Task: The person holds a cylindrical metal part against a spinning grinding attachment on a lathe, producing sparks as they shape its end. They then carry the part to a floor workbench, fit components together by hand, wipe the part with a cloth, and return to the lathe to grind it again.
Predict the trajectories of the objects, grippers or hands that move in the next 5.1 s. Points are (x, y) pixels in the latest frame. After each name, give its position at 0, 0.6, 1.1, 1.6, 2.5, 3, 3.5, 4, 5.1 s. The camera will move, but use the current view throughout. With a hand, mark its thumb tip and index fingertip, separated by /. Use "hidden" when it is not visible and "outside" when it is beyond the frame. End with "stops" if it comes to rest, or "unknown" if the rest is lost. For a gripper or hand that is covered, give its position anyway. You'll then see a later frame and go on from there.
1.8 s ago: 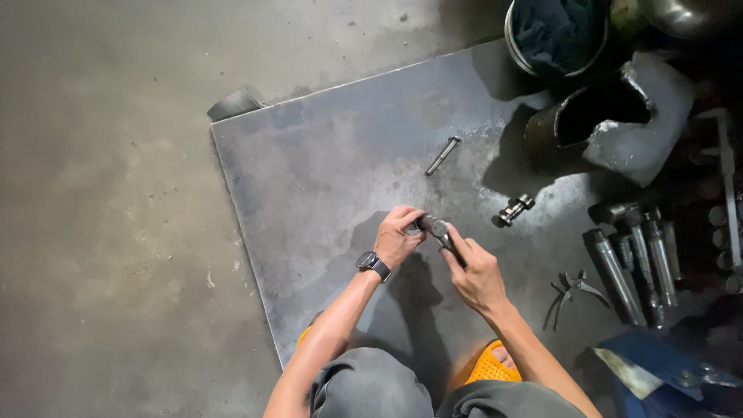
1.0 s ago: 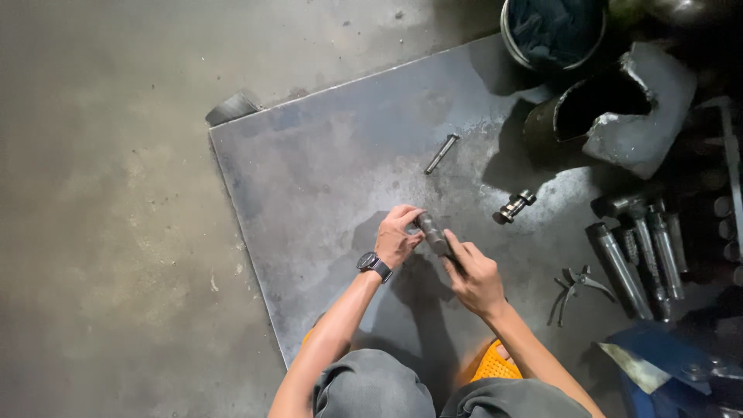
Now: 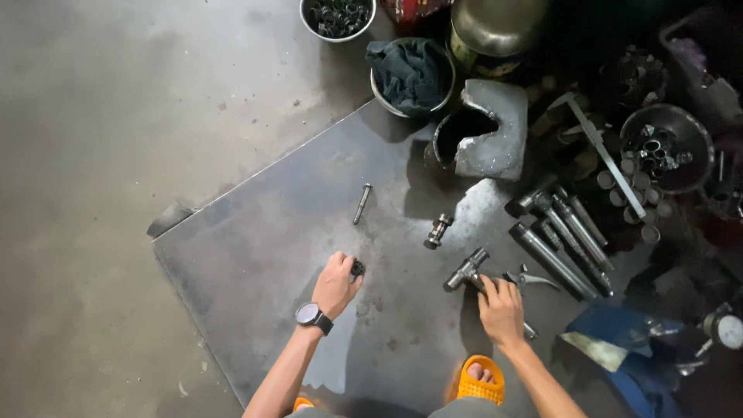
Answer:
steel hammer: (484, 287) (525, 296) stops
short steel camshaft: (355, 268) (393, 273) (393, 273) (413, 276) (408, 262) stops
steel camshaft with bearing: (438, 231) (438, 231) (438, 231) (438, 231) (443, 238) (427, 268) (410, 288) (368, 270) (428, 134)
left hand: (360, 277)/(354, 261) (373, 276)/(377, 266) (373, 276)/(376, 266) (367, 288)/(363, 266) (367, 294)/(365, 280) (392, 284)/(390, 262) (393, 292)/(391, 275) (369, 278)/(359, 262) (426, 157)/(418, 138)
right hand: (478, 292)/(481, 274) (406, 282)/(399, 266) (403, 284)/(399, 269) (415, 279)/(418, 270) (458, 247)/(455, 227) (446, 267)/(438, 281) (424, 289)/(419, 300) (412, 287)/(404, 285) (378, 224)/(371, 209)

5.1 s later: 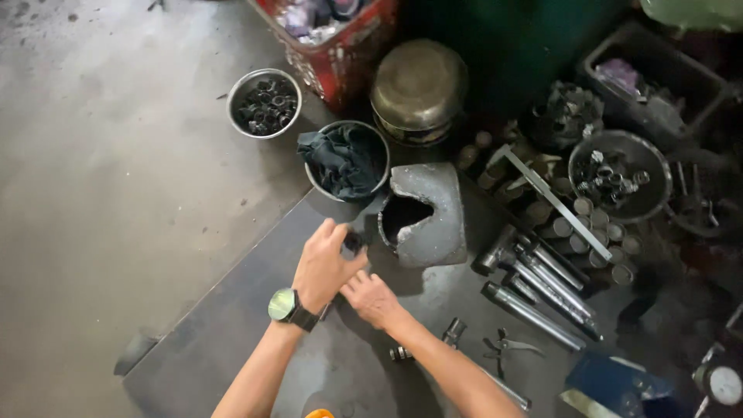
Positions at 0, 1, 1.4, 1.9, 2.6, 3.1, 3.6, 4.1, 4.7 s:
steel hammer: (459, 346) (459, 346) (459, 346) (439, 353) (403, 190) (401, 197) (413, 198) (427, 219) (425, 342)
steel camshaft with bearing: (351, 243) (381, 218) (354, 206) (357, 201) (361, 210) (370, 208) (381, 207) hidden hidden
long steel bolt: (326, 308) (403, 227) (372, 198) (372, 195) (378, 202) (384, 200) (392, 200) (360, 237) (327, 276)
left hand: (364, 252)/(350, 237) (401, 222)/(400, 207) (395, 213)/(399, 197) (398, 208)/(392, 203) (407, 213)/(405, 203) (410, 212)/(408, 203) (408, 213)/(408, 206) (406, 218)/(410, 208) (340, 287)/(341, 279)
right hand: (358, 305)/(346, 293) (428, 227)/(431, 221) (402, 204)/(410, 186) (443, 369)/(449, 348) (421, 218)/(432, 198) (418, 222)/(422, 178) (423, 219)/(433, 179) (429, 247)/(432, 208) (418, 344)/(425, 320)

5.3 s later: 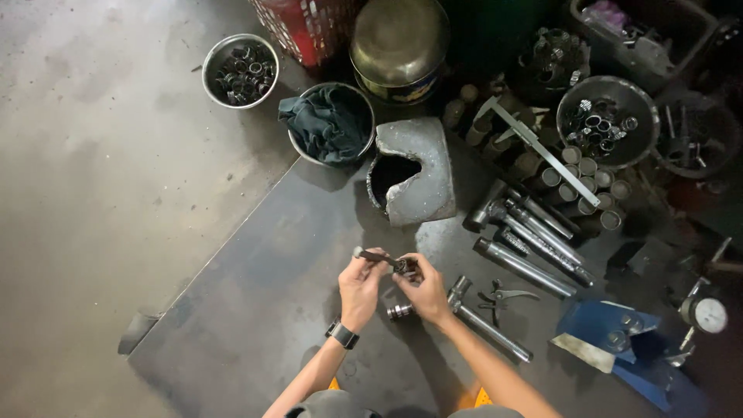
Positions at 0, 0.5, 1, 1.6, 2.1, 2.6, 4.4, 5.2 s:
long steel bolt: (373, 255) (363, 260) (400, 267) (414, 283) (398, 291) (402, 285) hidden hidden
small ring bearing: (403, 266) hidden hidden (391, 244) (391, 244) (391, 244) (391, 244) hidden
left hand: (382, 264)/(383, 255) (370, 269)/(368, 260) (395, 282)/(391, 272) (395, 193)/(406, 178) (397, 194)/(399, 194) (399, 196)/(406, 180) unknown
right hand: (395, 278)/(401, 262) (398, 284)/(397, 277) (404, 274)/(402, 266) (418, 273)/(415, 283) (402, 282)/(399, 289) (406, 276)/(404, 284) outside unknown

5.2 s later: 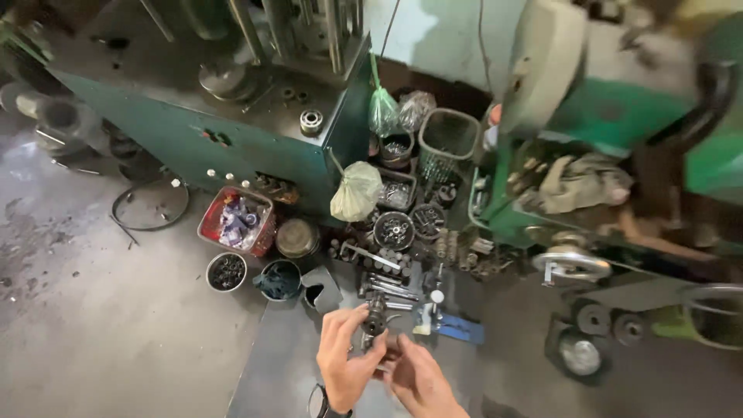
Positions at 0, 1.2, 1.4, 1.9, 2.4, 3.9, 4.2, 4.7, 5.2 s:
steel camshaft with bearing: (374, 322) outside outside outside outside outside outside outside outside
left hand: (379, 332)/(364, 310) outside outside outside outside outside outside outside outside
right hand: (397, 348)/(380, 342) outside outside outside outside outside outside outside outside

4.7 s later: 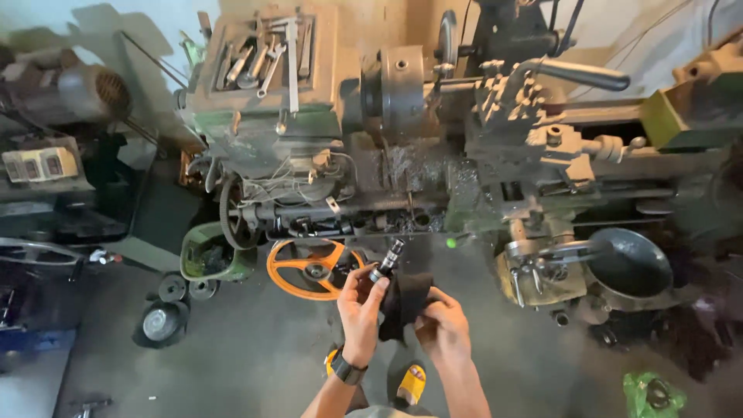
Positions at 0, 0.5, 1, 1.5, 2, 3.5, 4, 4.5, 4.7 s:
steel camshaft with bearing: (388, 262) (406, 262) (412, 261) (399, 269) (379, 260) (366, 267) (344, 263) (348, 269) (355, 272)
dark wiping cloth: (405, 302) (416, 305) (414, 286) (415, 281) (401, 272) (382, 275) (396, 252) (387, 280) (389, 279)
left hand: (383, 282)/(378, 271) (401, 285)/(389, 263) (403, 288)/(391, 262) (375, 270)/(385, 287) (375, 283)/(364, 260) (347, 275)/(348, 284) (331, 279)/(331, 279) (344, 295)/(333, 275) (356, 294)/(339, 278)
right hand: (424, 306)/(414, 289) (428, 284)/(424, 279) (416, 274)/(416, 260) (423, 262)/(411, 265) (400, 273)/(390, 261) (396, 280)/(376, 268) (408, 258)/(403, 244) (389, 277)/(382, 274) (383, 273)/(377, 272)

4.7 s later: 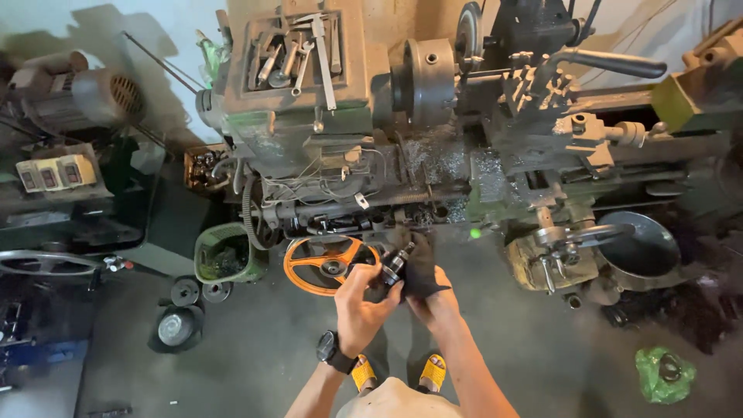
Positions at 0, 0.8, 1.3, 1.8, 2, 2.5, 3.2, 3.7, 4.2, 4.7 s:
steel camshaft with bearing: (396, 262) (397, 281) (383, 291) (311, 351) (332, 327) (508, 118) (648, 14) (506, 48) (502, 41) (501, 42)
dark wiping cloth: (420, 268) (428, 286) (425, 291) hidden hidden hidden hidden hidden hidden hidden
left hand: (398, 285)/(381, 269) (391, 290)/(391, 297) (383, 302)/(380, 299) (306, 367)/(305, 363) (321, 329)/(338, 325) (507, 137)/(508, 136) (509, 46)/(497, 52) (472, 56)/(466, 39) (506, 52)/(497, 22) (508, 51)/(503, 30)
right hand: (415, 263)/(407, 262) (440, 301)/(436, 294) (426, 300)/(427, 291) (378, 249)/(380, 252) (390, 263)/(391, 259) (503, 135)/(524, 112) (658, 21)/(661, 11) (521, 49)/(515, 38) (511, 50)/(506, 41) (511, 44)/(508, 35)

